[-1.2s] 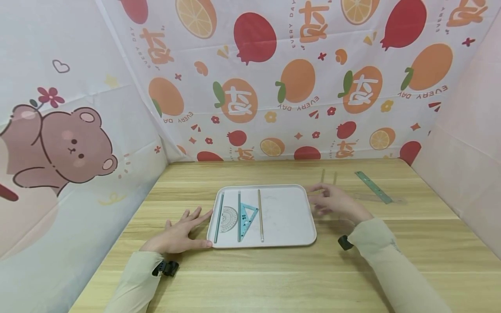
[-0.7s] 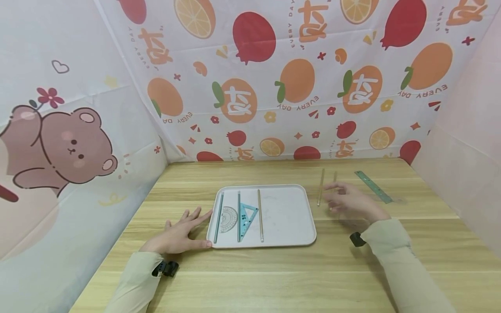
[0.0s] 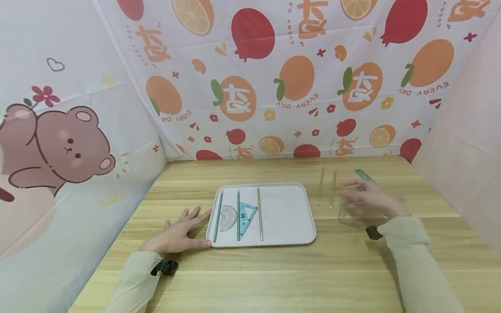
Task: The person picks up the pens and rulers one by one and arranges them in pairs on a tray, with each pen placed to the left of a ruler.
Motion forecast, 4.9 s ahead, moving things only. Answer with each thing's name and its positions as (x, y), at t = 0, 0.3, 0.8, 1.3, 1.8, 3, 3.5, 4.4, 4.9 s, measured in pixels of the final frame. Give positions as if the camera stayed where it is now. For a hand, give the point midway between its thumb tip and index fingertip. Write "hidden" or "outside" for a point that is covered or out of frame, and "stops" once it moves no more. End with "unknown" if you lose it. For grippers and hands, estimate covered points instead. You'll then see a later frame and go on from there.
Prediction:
blue straight ruler: (365, 177) (365, 177) (365, 177) (365, 177) (365, 177) (374, 182) stops
right hand: (331, 190) (346, 188) (362, 184) (371, 182) (373, 183) (369, 187) stops

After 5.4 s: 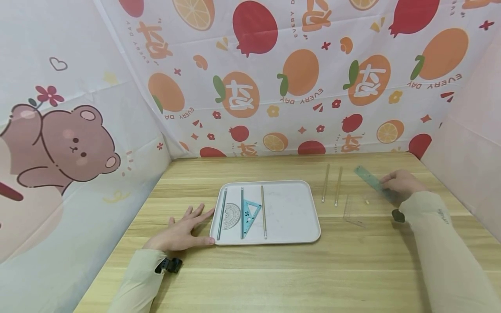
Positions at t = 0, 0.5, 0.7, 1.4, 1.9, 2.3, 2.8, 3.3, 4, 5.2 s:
blue straight ruler: (374, 183) (376, 176) (376, 174) (375, 173) (371, 172) (368, 173) (357, 174) (343, 178) (328, 185) (302, 198)
right hand: (371, 186) (372, 179) (372, 177) (369, 176) (364, 174) (361, 174) (349, 176) (335, 179) (320, 184) (292, 195)

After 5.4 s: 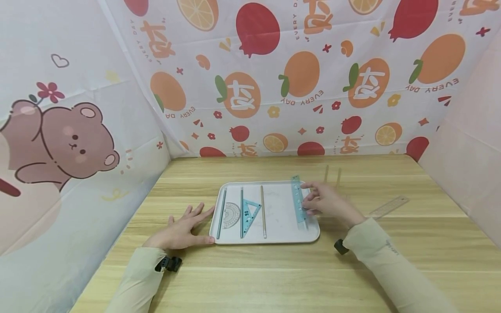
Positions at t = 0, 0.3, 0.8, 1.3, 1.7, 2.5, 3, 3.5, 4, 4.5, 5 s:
blue straight ruler: (298, 200) (291, 204) (279, 208) (272, 214) stops
right hand: (288, 197) (281, 201) (268, 206) (261, 211) (259, 214) (269, 210) (280, 202) (292, 195) (309, 190) (320, 187) (324, 187)

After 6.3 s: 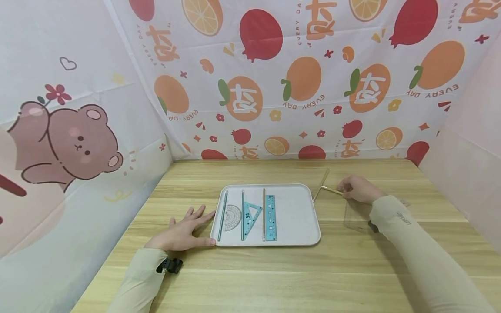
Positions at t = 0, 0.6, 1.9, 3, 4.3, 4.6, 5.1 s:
yellow wooden pencil: (336, 191) (337, 187) (341, 196) (328, 199) (295, 207) (288, 208) (282, 210)
right hand: (328, 194) (328, 191) (323, 188) (314, 186) (282, 192) (276, 194) (269, 197)

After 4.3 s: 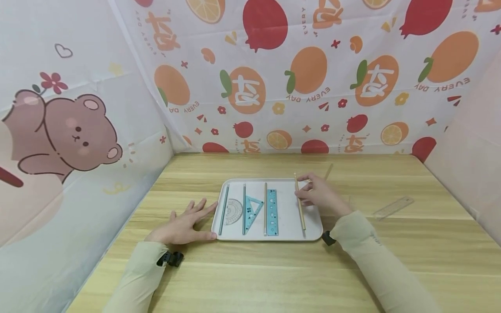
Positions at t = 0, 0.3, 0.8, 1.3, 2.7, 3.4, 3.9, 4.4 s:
yellow wooden pencil: (300, 204) (294, 207) (287, 208) (284, 209) (279, 210) stops
right hand: (284, 187) (278, 189) (270, 192) (267, 195) (263, 195) stops

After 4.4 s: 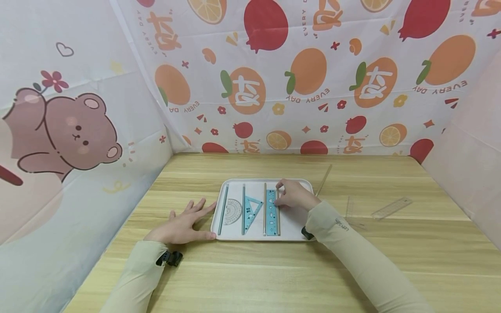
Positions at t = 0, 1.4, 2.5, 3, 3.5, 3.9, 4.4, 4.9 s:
right hand: (262, 196) (284, 193) (315, 189) (329, 185) (346, 183) (360, 184) (382, 190) (386, 193)

